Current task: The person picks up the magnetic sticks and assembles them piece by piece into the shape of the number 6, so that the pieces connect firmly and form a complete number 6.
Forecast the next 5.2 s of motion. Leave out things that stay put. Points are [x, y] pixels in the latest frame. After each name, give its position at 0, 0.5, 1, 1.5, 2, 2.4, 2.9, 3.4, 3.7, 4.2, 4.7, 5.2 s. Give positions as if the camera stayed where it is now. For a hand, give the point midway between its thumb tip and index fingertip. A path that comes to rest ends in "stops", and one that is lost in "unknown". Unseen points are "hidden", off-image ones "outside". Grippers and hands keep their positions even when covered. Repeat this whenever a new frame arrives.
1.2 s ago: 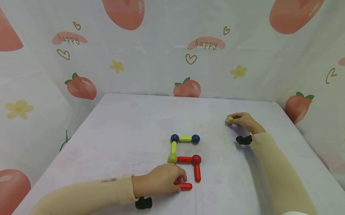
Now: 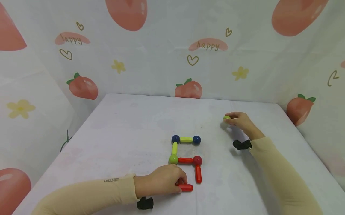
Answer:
light green magnetic ball: [227, 119] [218, 119] [209, 133] [202, 160] [200, 184] [201, 190] stops
right hand: [224, 118] [214, 118] [206, 134] [198, 162] [196, 188] [197, 194] [195, 192] [198, 184] [201, 176] [198, 174] stops

